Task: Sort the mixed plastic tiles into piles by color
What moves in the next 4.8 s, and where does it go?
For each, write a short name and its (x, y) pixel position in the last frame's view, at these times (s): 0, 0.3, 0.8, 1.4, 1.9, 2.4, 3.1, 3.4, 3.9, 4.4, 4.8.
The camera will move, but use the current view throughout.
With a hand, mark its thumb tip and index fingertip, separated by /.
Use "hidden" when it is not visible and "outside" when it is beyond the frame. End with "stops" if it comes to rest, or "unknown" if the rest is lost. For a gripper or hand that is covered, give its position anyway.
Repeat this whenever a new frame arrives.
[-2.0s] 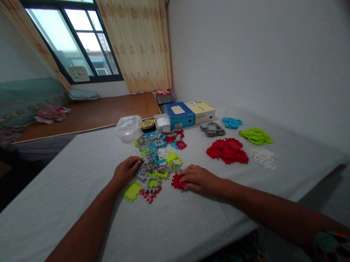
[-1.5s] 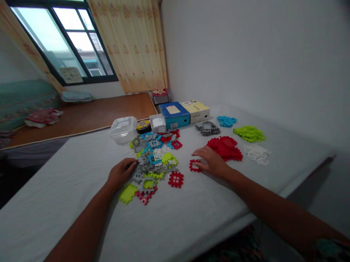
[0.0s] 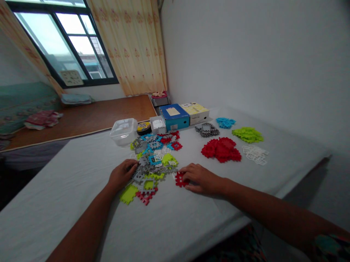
red square lattice tile: (181, 179) (188, 171) (212, 148) hidden hidden hidden hidden hidden hidden hidden hidden
small white window tile: (175, 175) (175, 175) (175, 175) (176, 174) (183, 175) (189, 169) (258, 147) hidden hidden hidden hidden
small white lattice tile: hidden hidden hidden hidden hidden hidden hidden hidden (175, 164) (245, 146) hidden
right hand: (187, 189)/(184, 184) (196, 175)/(186, 166) (211, 148)/(208, 146) (179, 180)/(177, 176) (185, 183)/(184, 178) (193, 170)/(186, 168) (254, 144)/(250, 140) (195, 158)/(190, 156) (178, 168)/(176, 168) (242, 142)/(243, 143) (240, 145)/(238, 144)

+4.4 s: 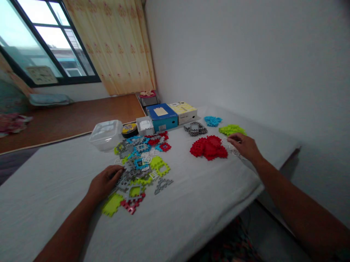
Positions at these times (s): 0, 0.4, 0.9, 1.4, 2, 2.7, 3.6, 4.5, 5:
gray triangular tile: (163, 185) (163, 185) (164, 189) (197, 126) hidden hidden hidden hidden hidden
lime green toothed tile: (157, 162) (157, 162) (157, 162) (157, 162) (157, 162) (157, 164) (232, 122) (243, 134) hidden
right hand: (228, 140)/(228, 140) (226, 143)/(224, 142) (165, 191)/(160, 190) (200, 127)/(196, 123) unknown

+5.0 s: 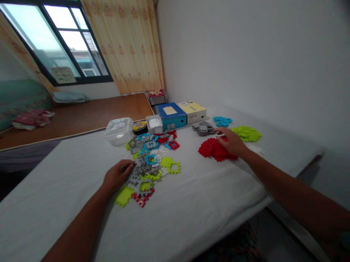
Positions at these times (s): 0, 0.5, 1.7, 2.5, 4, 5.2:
lime green solid tile: (167, 162) (167, 162) (167, 162) (201, 141) hidden hidden
small white lattice tile: hidden hidden hidden hidden (172, 165) (254, 148)
blue open frame tile: (152, 159) (152, 159) (152, 159) (152, 159) (169, 179) (173, 182)
right hand: (219, 139)/(214, 133) (179, 177)/(172, 166) (182, 160)/(176, 154) (205, 148)/(200, 140) (173, 168)/(169, 167) (253, 145)/(252, 145)

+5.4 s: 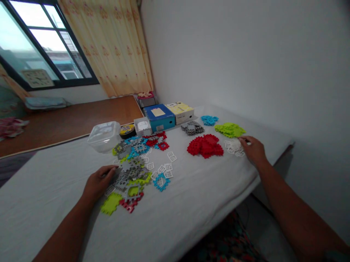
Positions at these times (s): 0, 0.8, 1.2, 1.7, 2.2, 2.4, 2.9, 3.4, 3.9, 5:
left hand: (116, 170)/(117, 169) (116, 170)/(119, 171) (116, 171)/(118, 172) (115, 168)/(118, 170) (112, 174)/(115, 174) (111, 173)/(115, 175) (109, 157)/(112, 158) (133, 147)/(136, 149) (134, 139)/(136, 147) (141, 195)/(142, 185)
right hand: (240, 140)/(238, 140) (170, 170)/(166, 162) (173, 163)/(168, 155) (172, 167)/(168, 162) (174, 167)/(167, 167) (176, 168)/(169, 168) (177, 167)/(172, 168) (176, 165)/(172, 168) (176, 166)/(172, 168) (174, 166)/(167, 162)

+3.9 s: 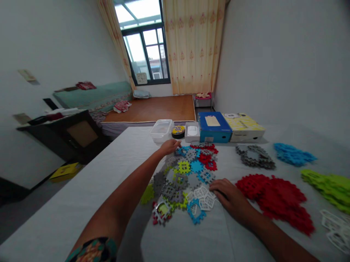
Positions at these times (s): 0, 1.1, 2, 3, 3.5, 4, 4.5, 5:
gray toothed tile: hidden (170, 190) (191, 169) hidden hidden hidden hidden hidden
gray lattice tile: hidden hidden hidden hidden (201, 177) (197, 179) (237, 146) (256, 149)
gray solid gear-edged tile: hidden hidden hidden hidden (194, 183) (190, 182) (229, 165) (243, 151)
left hand: (182, 140)/(181, 147) (172, 202)/(176, 191) (183, 174)/(185, 166) (174, 166)/(176, 162) (182, 184)/(183, 172) (184, 181)/(182, 178) (179, 169)/(179, 165) (178, 169)/(179, 165)
right hand: (215, 193)/(210, 192) (213, 193)/(206, 183) (198, 182)/(196, 169) unknown

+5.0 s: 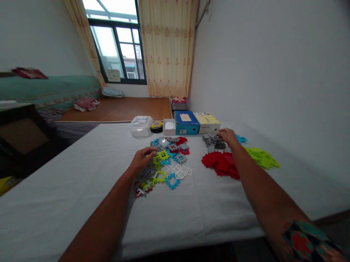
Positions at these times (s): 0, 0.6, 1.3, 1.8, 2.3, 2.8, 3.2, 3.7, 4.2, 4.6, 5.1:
small gray square tile: hidden hidden hidden hidden (153, 162) (152, 150) (157, 153) (166, 163) (195, 140) (196, 141) (198, 141)
left hand: (157, 153)/(158, 152) (157, 155)/(159, 154) (156, 155)/(158, 153) (153, 160)/(155, 156) (151, 163)/(152, 158) (149, 151)/(151, 149) (154, 152)/(154, 151) (166, 159)/(164, 159) (164, 157)/(166, 155) (155, 153)/(158, 150) (165, 166)/(167, 159)
right hand: (217, 133)/(217, 133) (211, 139)/(212, 140) (216, 133)/(210, 130) (181, 158)/(174, 156) (183, 158)/(177, 158) (174, 163)/(169, 159) (173, 163)/(171, 152) (169, 172)/(167, 158) (197, 144)/(194, 138) (193, 143)/(190, 140) (180, 162)/(181, 156)

